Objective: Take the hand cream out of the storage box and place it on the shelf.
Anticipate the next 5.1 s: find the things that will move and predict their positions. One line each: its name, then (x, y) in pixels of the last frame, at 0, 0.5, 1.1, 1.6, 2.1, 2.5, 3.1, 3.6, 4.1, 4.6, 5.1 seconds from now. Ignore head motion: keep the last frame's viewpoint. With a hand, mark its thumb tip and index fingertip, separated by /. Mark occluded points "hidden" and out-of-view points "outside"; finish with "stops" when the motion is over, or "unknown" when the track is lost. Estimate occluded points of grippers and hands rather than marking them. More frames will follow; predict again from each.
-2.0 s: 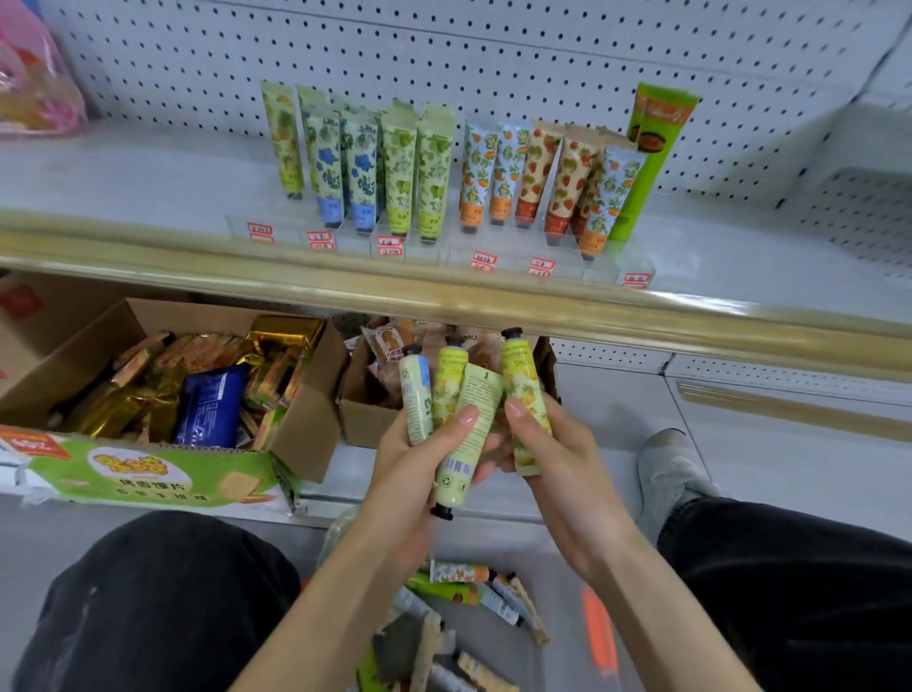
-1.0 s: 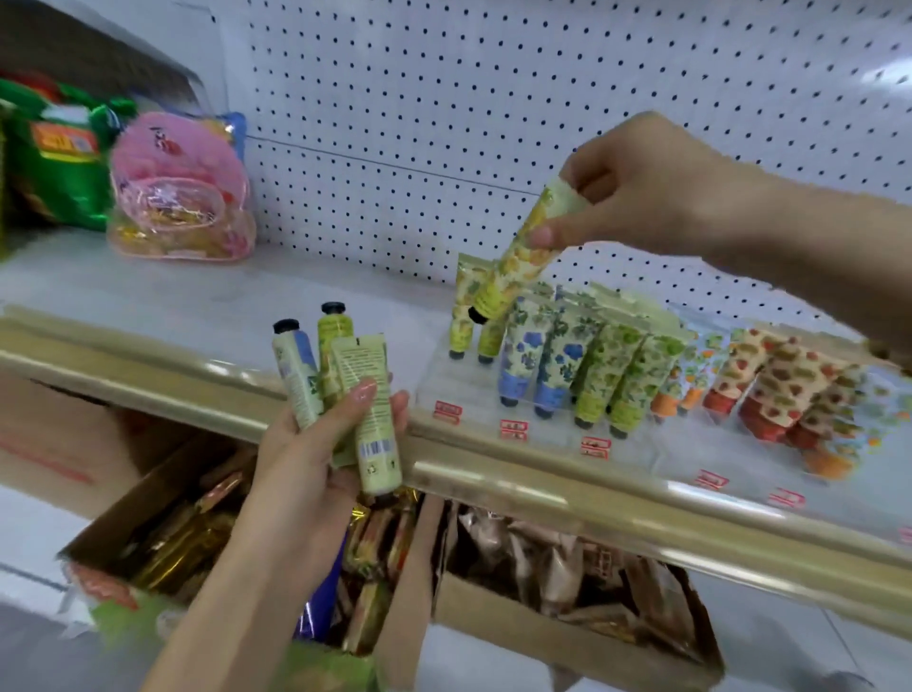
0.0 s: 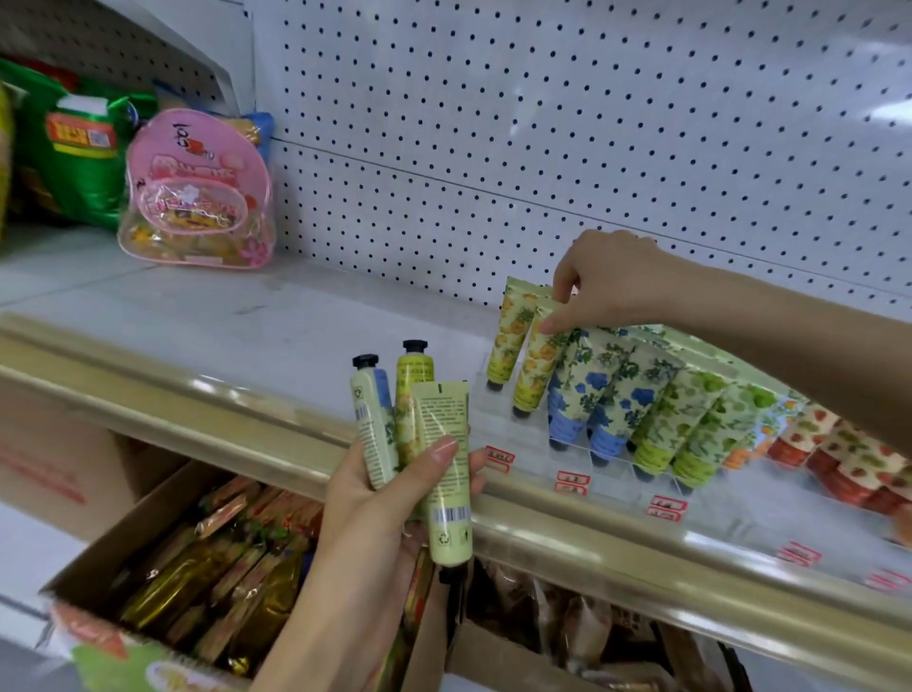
yellow pineapple hand cream tube: (445, 472) (441, 457) (488, 484) (516, 447) (526, 357) (504, 323) (502, 341) (509, 345) stops
yellow pineapple hand cream tube: (412, 399) (400, 389) (443, 413) (447, 431) (375, 443) (387, 445) (404, 440) (422, 439) (491, 460) (591, 363) (599, 271)
blue flower hand cream tube: (375, 424) (364, 411) (402, 430) (398, 441) (324, 430) (327, 430) (349, 424) (369, 424) (429, 436) (432, 428) (405, 428)
left hand: (456, 453)/(445, 408) (448, 439)/(439, 389) (487, 470)/(487, 419) (500, 512)/(479, 446) (386, 439)/(389, 396) (397, 454)/(396, 411) (412, 451)/(411, 408) (436, 452)/(432, 406) (513, 485)/(500, 435) (509, 466)/(477, 401) (459, 457)/(439, 422)
right hand: (527, 325)/(554, 304) (513, 326)/(518, 318) (483, 410)/(493, 408) (530, 391)/(523, 356) (531, 292)/(563, 302) (505, 270)/(526, 270) (504, 300)/(527, 305) (513, 263)/(521, 263) (470, 411)/(481, 422) (570, 301)/(574, 338) (607, 281)/(590, 268)

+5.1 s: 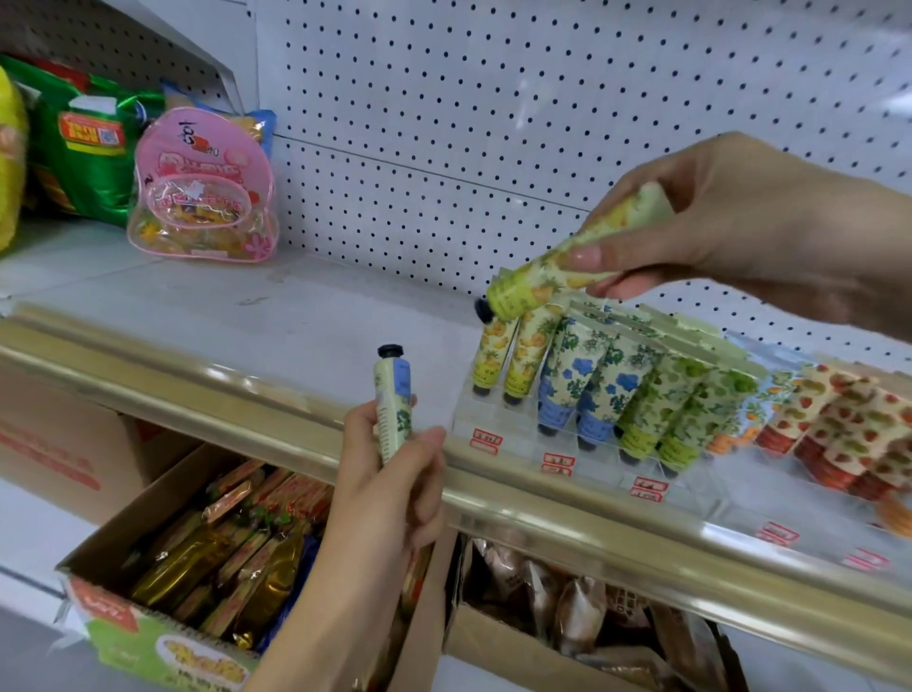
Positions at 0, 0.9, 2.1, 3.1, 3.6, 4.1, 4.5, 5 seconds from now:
yellow pineapple hand cream tube: (573, 257) (535, 345) (533, 357) stops
blue flower hand cream tube: (393, 408) (428, 425) (435, 445) (647, 368) (624, 404) stops
left hand: (443, 435)/(427, 404) (437, 414)/(461, 408) (429, 413)/(465, 407) (557, 460)/(525, 423) (583, 523)/(533, 458) (585, 531)/(534, 456) (611, 546)/(560, 459) outside
right hand: (579, 265)/(568, 255) (525, 330)/(547, 301) (535, 290)/(547, 286) (683, 343)/(691, 351) (642, 381)/(657, 384) (634, 379)/(651, 384) (683, 371)/(702, 363) outside/(796, 673)

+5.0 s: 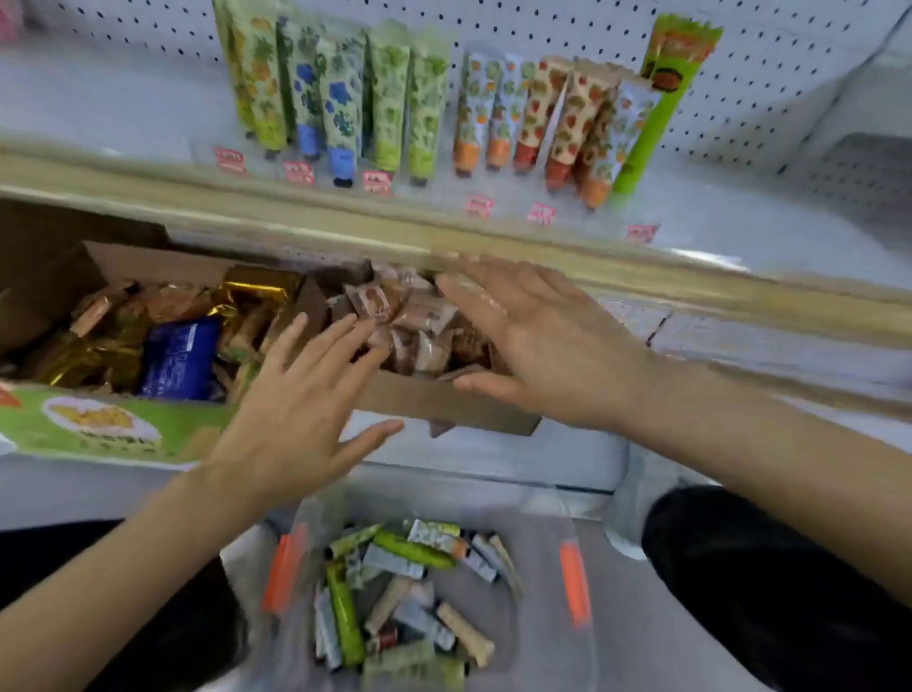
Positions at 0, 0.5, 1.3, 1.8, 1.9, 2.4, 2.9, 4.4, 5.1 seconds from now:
beige strawberry hand cream tube: (465, 634) (465, 634) (433, 623) (428, 639) (428, 644) (446, 646) (470, 612) (501, 379) (541, 86)
light blue orange-print hand cream tube: (423, 623) (423, 623) (423, 623) (405, 625) (402, 628) (402, 638) (446, 559) (411, 356) (426, 195)
pale green hand cream tube: (400, 656) (400, 656) (400, 656) (392, 668) (391, 671) (405, 671) (433, 591) (373, 342) (383, 169)
pale green hand cream tube: (428, 673) (428, 673) (428, 673) (428, 678) (428, 681) (444, 685) (441, 638) (360, 393) (365, 217)
left hand: (399, 418)/(377, 354) (360, 576)/(328, 537) (319, 582)/(291, 537) (319, 582)/(294, 534) (320, 581)/(293, 535) (322, 579)/(294, 534) (345, 559)/(316, 536) (416, 358)/(415, 334) (429, 188)/(425, 161)
right hand: (450, 372)/(442, 269) (464, 566)/(486, 529) (404, 657)/(437, 622) (389, 681)/(406, 657) (391, 681)/(416, 655) (408, 683)/(424, 665) (436, 607)/(432, 604) (474, 405)/(440, 375) (563, 154)/(528, 157)

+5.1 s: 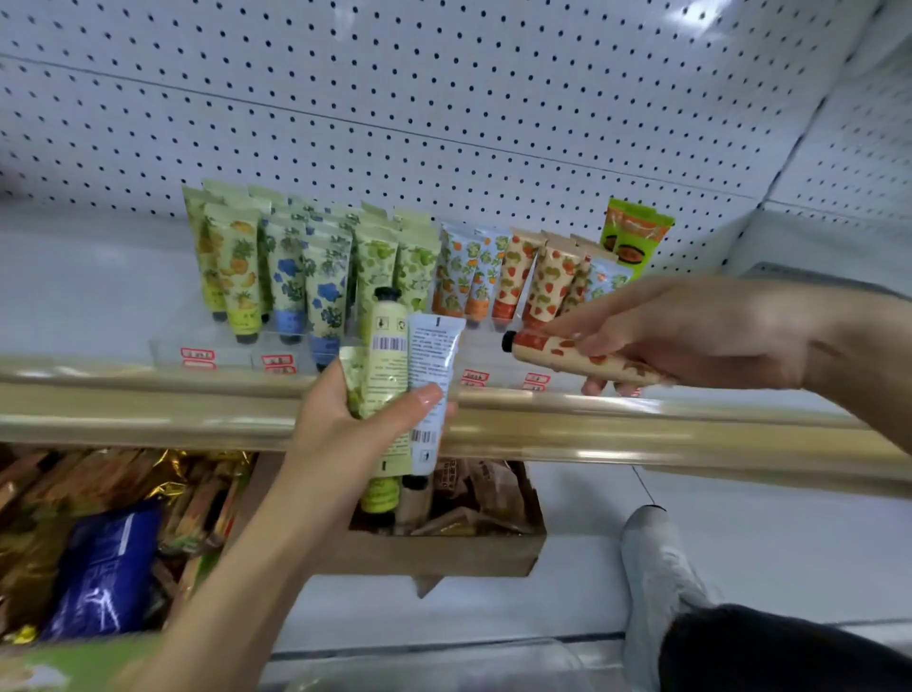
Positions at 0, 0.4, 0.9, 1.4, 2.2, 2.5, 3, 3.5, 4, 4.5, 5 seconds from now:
beige strawberry hand cream tube: (587, 358) (556, 297) (542, 268) (518, 281) (513, 275) stops
light blue orange-print hand cream tube: (429, 392) (450, 391) (459, 390) (452, 391) (446, 390) (456, 402) (493, 383) (534, 387) (520, 271) (498, 276) (491, 287)
pale green hand cream tube: (386, 382) (410, 385) (419, 383) (414, 385) (407, 384) (417, 394) (431, 423) (445, 415) (431, 408) stops
pale green hand cream tube: (366, 431) (394, 435) (406, 431) (398, 431) (391, 431) (396, 440) (411, 478) (426, 468) (408, 463) (401, 442) (401, 439)
left hand: (438, 398)/(423, 353) (458, 398)/(441, 358) (466, 395)/(453, 356) (459, 398)/(448, 357) (454, 398)/(445, 358) (476, 410)/(448, 366) (478, 436)/(476, 401) (493, 436)/(480, 387) (423, 368)/(449, 394) (430, 366)/(443, 376) (431, 364)/(444, 372)
right hand: (571, 353)/(533, 352) (555, 303)/(560, 280) (539, 248)/(560, 237) (518, 269)/(539, 252) (521, 235)/(533, 210) (451, 337)/(462, 348) (502, 349)/(488, 352) (549, 372)/(547, 365) (516, 241)/(523, 215) (496, 249)/(512, 227) (485, 260)/(503, 240)

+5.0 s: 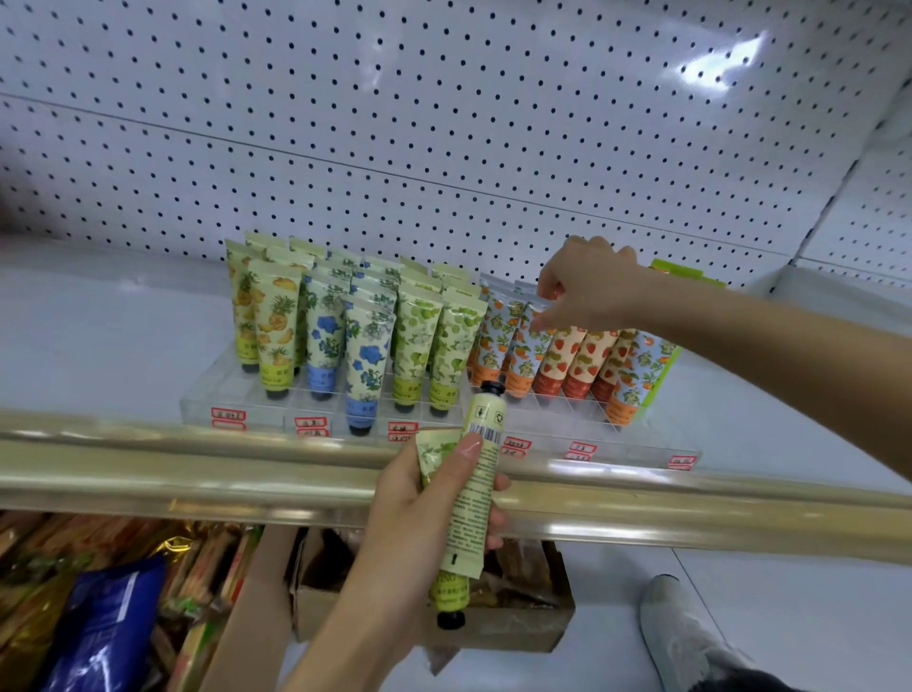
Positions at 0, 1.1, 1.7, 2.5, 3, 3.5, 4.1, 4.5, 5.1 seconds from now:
pale green hand cream tube: (475, 481) (490, 490) (493, 441) (523, 450) (489, 352) (437, 355) (426, 358) (422, 358) (413, 357)
pale green hand cream tube: (443, 521) (458, 559) (395, 531) (278, 540) (302, 498) (259, 479) (275, 478) (272, 469) (301, 471)
left hand: (483, 442)/(490, 446) (505, 481)/(516, 476) (412, 434)/(460, 446) (310, 473)/(333, 452) (336, 473)/(352, 420) (287, 445)/(294, 442) (311, 461)/(318, 435) (297, 452)/(318, 425) (316, 458)/(362, 442)
right hand: (526, 319)/(543, 299) (488, 439)/(496, 428) (497, 404)/(474, 421) (504, 474)/(473, 453) (475, 371)/(496, 371) (427, 353)/(449, 354) (406, 357)/(438, 354) (403, 358)/(435, 364) (432, 362)/(447, 368)

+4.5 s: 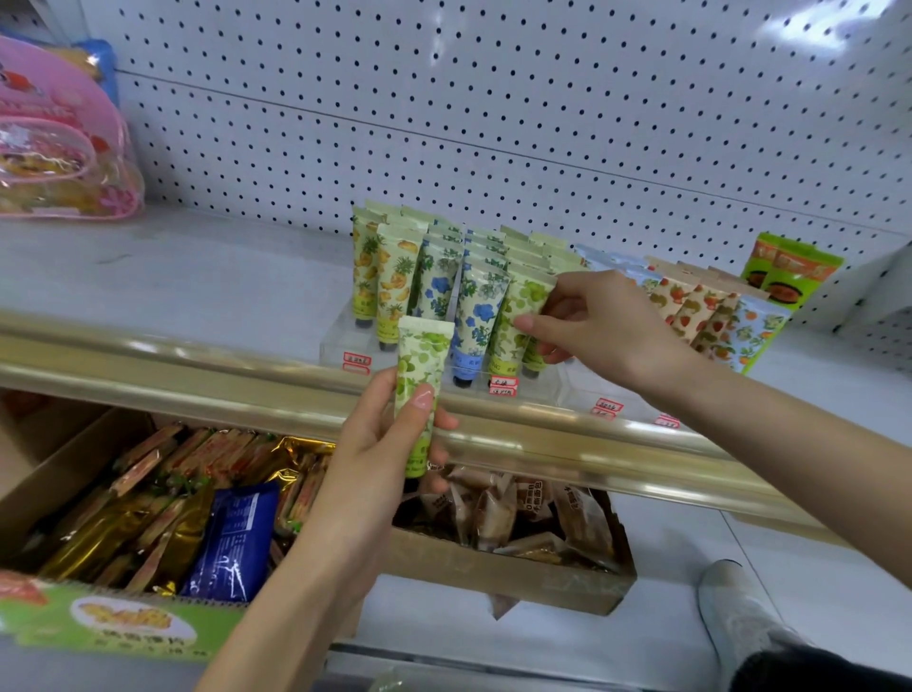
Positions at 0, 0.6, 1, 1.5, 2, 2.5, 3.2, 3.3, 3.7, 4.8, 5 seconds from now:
pale green hand cream tube: (419, 398) (441, 402) (542, 405) (589, 313) (560, 334) (562, 336) (573, 410) (573, 410) hidden hidden hidden
left hand: (431, 388)/(448, 367) (452, 393)/(480, 387) (547, 406)/(566, 418) (465, 398)/(422, 345) (463, 397)/(424, 348) (485, 408)/(434, 342) outside/(437, 644) outside outside outside outside
right hand: (512, 317)/(538, 325) (543, 321)/(555, 328) (544, 389)/(555, 401) (593, 292)/(622, 310) (560, 321)/(587, 332) (570, 328)/(581, 332) outside/(550, 596) outside/(529, 657) outside outside outside

